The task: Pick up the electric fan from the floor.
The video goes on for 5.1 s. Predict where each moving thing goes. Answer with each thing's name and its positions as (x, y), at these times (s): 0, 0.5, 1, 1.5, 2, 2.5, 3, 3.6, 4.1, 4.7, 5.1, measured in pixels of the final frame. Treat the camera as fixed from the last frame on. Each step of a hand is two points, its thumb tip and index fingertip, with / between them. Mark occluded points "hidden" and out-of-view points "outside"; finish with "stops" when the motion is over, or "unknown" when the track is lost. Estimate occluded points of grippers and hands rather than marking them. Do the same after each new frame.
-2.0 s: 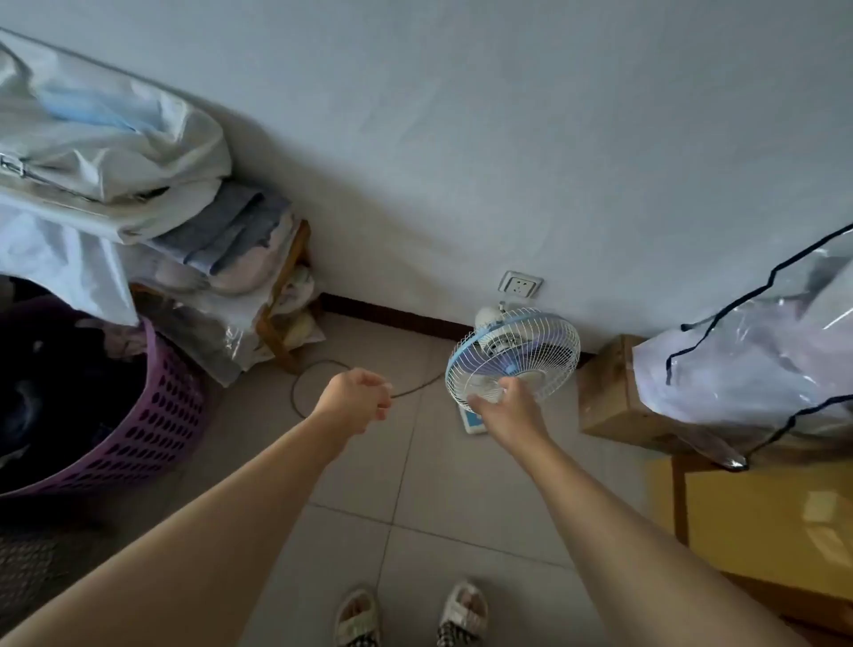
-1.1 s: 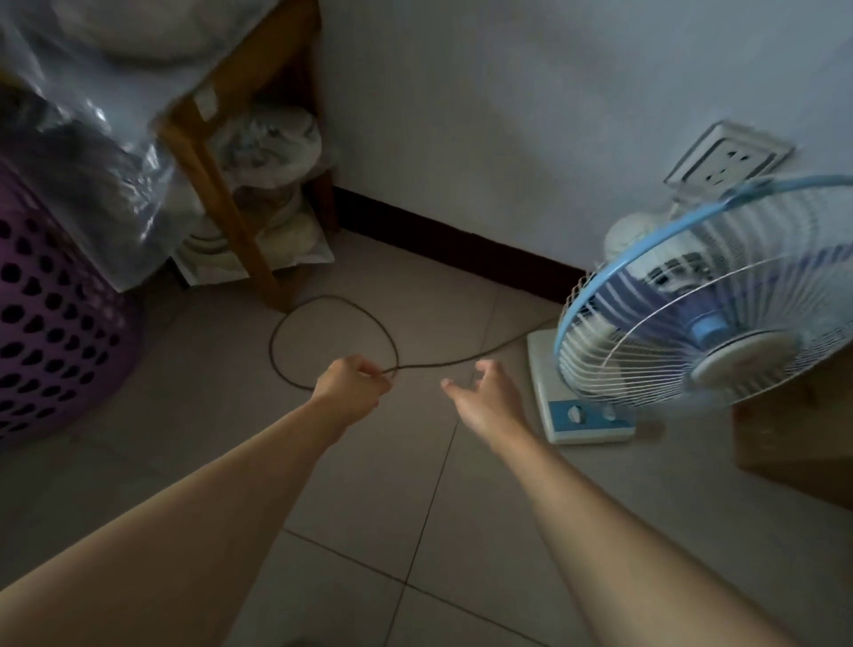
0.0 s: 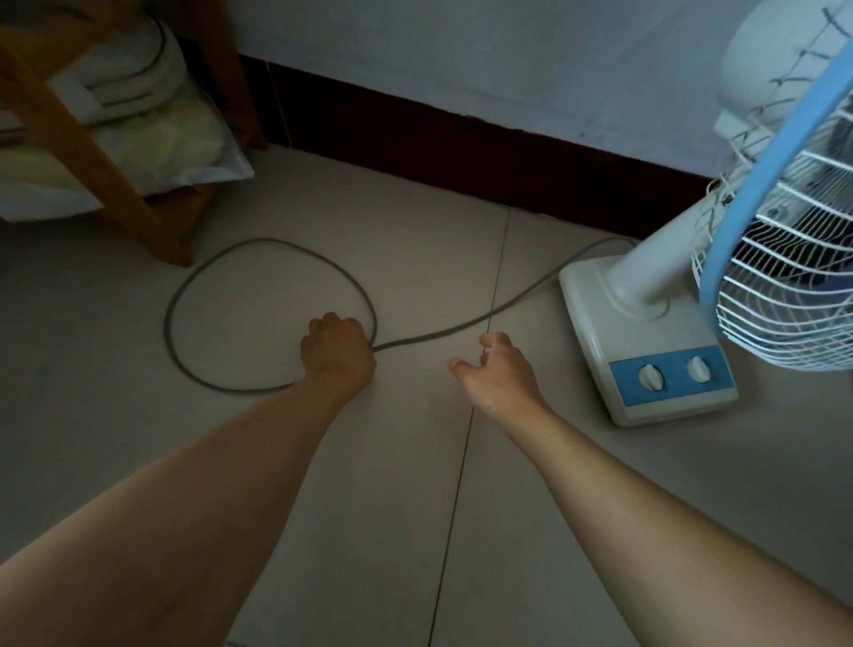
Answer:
white and blue electric fan: (746, 233) (746, 233) (746, 233) (738, 218) (707, 222) (677, 214) (676, 219) (682, 205) (777, 99) hidden hidden
grey power cord with plug: (313, 327) (456, 539) outside outside (749, 504) (659, 441) (666, 466) (658, 471) (666, 529) hidden hidden
left hand: (357, 347)/(348, 338) (440, 341)/(439, 366) (588, 388)/(595, 400) (608, 365)/(599, 349) (589, 360)/(561, 330) (582, 325)/(534, 324) (578, 325)/(524, 336) (570, 322)/(544, 347) (606, 295)/(554, 321) unknown
right hand: (451, 357)/(482, 335) (529, 386)/(551, 364) (679, 421)/(699, 399) (686, 374)/(731, 356) (639, 370)/(690, 372) (644, 322)/(669, 352) (645, 339)/(658, 365) (644, 347)/(655, 350) (698, 327)/(698, 325) unknown

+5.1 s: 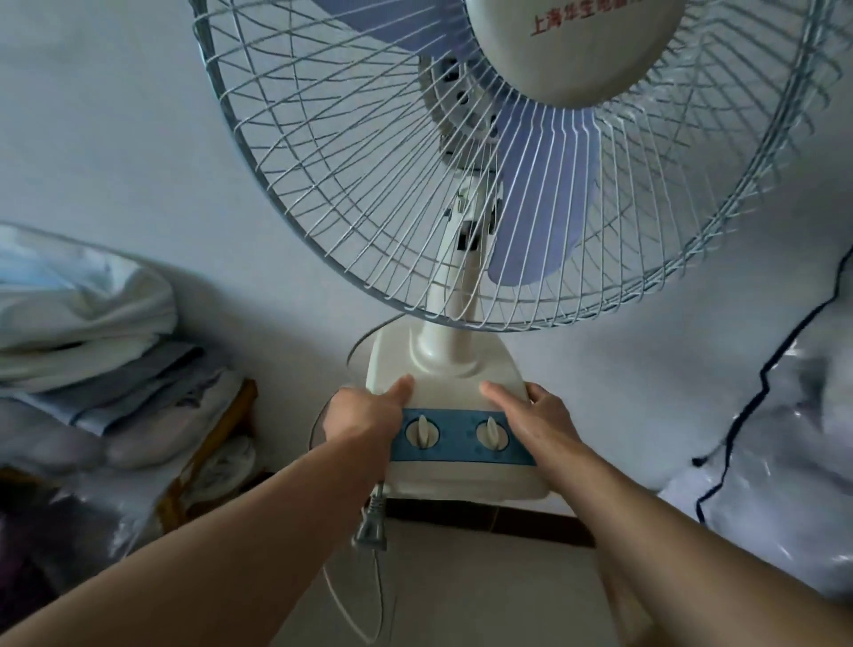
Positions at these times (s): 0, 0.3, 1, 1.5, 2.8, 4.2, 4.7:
white and blue electric fan: (477, 207) outside hidden hidden hidden hidden hidden
grey power cord with plug: (363, 520) (302, 371) hidden hidden hidden hidden hidden
left hand: (409, 368)/(382, 405) (382, 164)/(347, 228) unknown
right hand: (484, 378)/(495, 384) (497, 178)/(513, 218) outside unknown

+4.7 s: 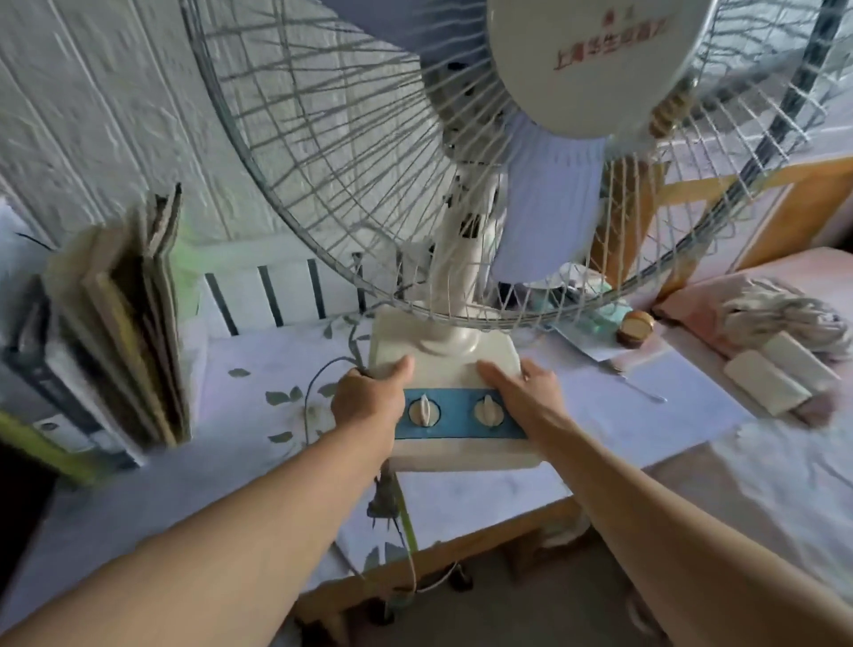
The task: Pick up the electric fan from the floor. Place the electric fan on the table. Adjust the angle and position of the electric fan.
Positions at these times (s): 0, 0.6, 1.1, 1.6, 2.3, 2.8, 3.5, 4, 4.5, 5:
white and blue electric fan: (477, 193) (509, 264) (503, 278) (508, 280) (526, 263) (533, 272) (554, 263) stops
grey power cord with plug: (367, 487) (406, 489) (411, 494) (411, 495) (430, 469) (436, 465) (336, 456) (304, 379) (307, 396) (331, 367)
left hand: (408, 348)/(378, 381) (461, 385)/(440, 418) (463, 390)/(444, 426) (459, 405)/(436, 419) (492, 409)/(470, 415) (500, 416)/(484, 418) (378, 378)/(384, 385) (344, 369)/(379, 353) (371, 419)/(371, 403) (484, 365)/(486, 324)
right hand: (480, 363)/(492, 368) (517, 393)/(528, 403) (518, 395)/(542, 418) (520, 407)/(543, 426) (537, 394)/(556, 407) (543, 388)/(567, 385) (472, 425)/(512, 393) (427, 405)/(479, 384) (428, 426)/(483, 403) (471, 439)/(511, 388)

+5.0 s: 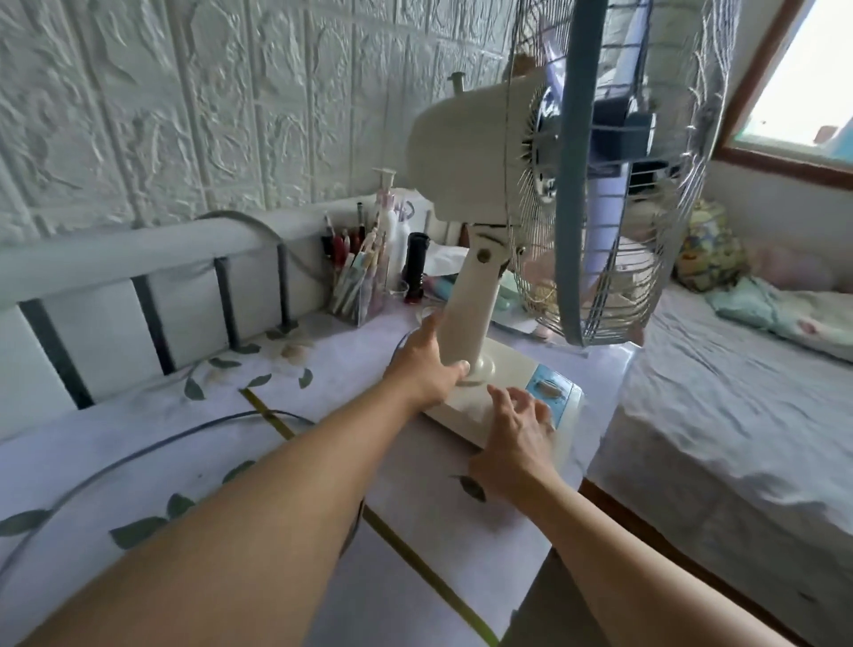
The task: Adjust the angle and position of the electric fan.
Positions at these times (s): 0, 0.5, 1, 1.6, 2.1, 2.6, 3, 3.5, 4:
white and blue electric fan: (526, 220) (526, 221) (544, 223) (541, 231) (508, 236) (492, 239) (499, 243) (527, 247) (531, 237)
left hand: (469, 361)/(447, 312) (483, 326)/(457, 290) (500, 336)/(456, 310) (511, 344)/(480, 303) (480, 358)/(445, 309) (462, 369)/(467, 328) (466, 372)/(469, 336) (547, 364)/(503, 338) (560, 358)/(500, 329)
right hand: (474, 456)/(494, 379) (491, 441)/(482, 377) (534, 418)/(499, 378) (539, 423)/(522, 365) (514, 429)/(499, 377) (472, 458)/(507, 370) (440, 493)/(473, 397) (540, 464)/(497, 380) (552, 452)/(518, 360)

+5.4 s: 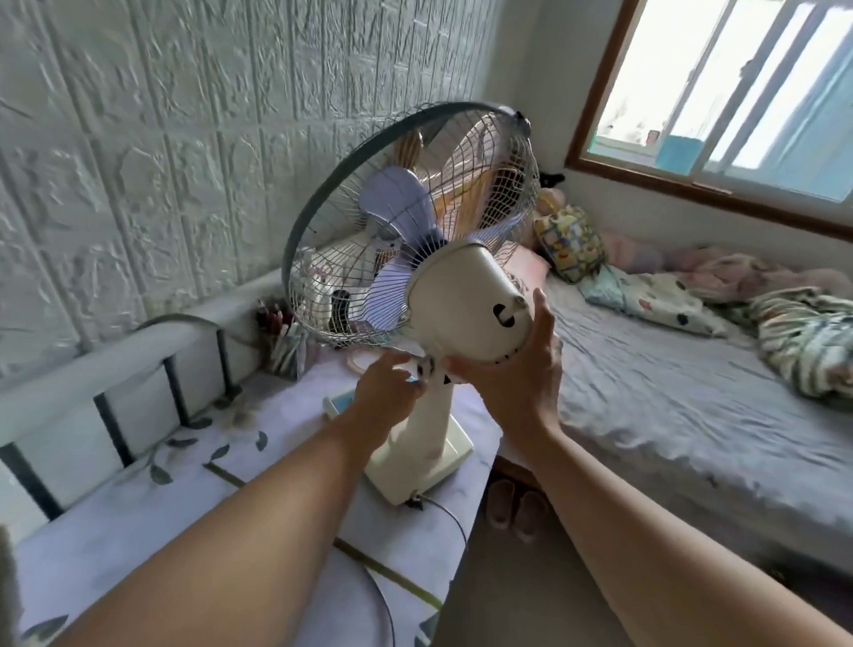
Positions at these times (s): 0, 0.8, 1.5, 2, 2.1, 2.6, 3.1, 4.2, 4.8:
white and blue electric fan: (424, 307) (426, 305) (426, 302) (426, 302) (428, 301) (424, 302) (417, 301) (407, 303) (404, 303)
left hand: (409, 371)/(412, 350) (428, 365)/(423, 365) (421, 369)/(425, 365) (412, 343)/(422, 366) (406, 361)/(418, 367) (446, 394)/(427, 381) (446, 392)/(428, 379) (440, 375)/(418, 366) (435, 370)/(425, 374)
right hand: (443, 357)/(532, 287) (453, 355)/(518, 292) (453, 355)/(519, 289) (451, 350)/(519, 286) (451, 350)/(518, 287) (451, 347)/(517, 287) (443, 324)/(505, 266) (432, 314)/(489, 257) (428, 315)/(484, 256)

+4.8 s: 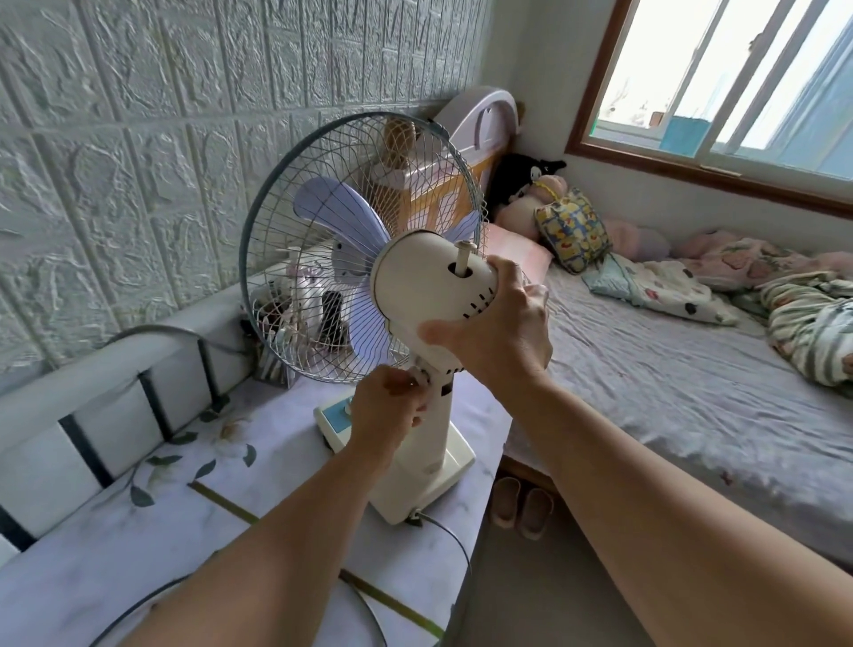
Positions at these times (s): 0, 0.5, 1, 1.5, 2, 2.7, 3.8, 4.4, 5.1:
white and blue electric fan: (393, 310) (394, 310) (394, 307) (393, 309) (394, 307) (396, 311) (422, 311) (389, 312) (407, 314)
left hand: (430, 381)/(419, 386) (423, 387)/(417, 386) (432, 360)/(437, 385) (425, 384)/(414, 383) (419, 379)/(412, 378) (431, 422)/(398, 364) (473, 415)/(415, 390) (447, 399)/(409, 386) (419, 440)/(405, 404)
right hand: (419, 324)/(481, 255) (420, 326)/(482, 257) (421, 323)/(483, 254) (418, 327)/(484, 255) (420, 324)/(486, 254) (432, 355)/(525, 268) (490, 419)/(507, 339) (456, 478)/(428, 417) (412, 492)/(439, 438)

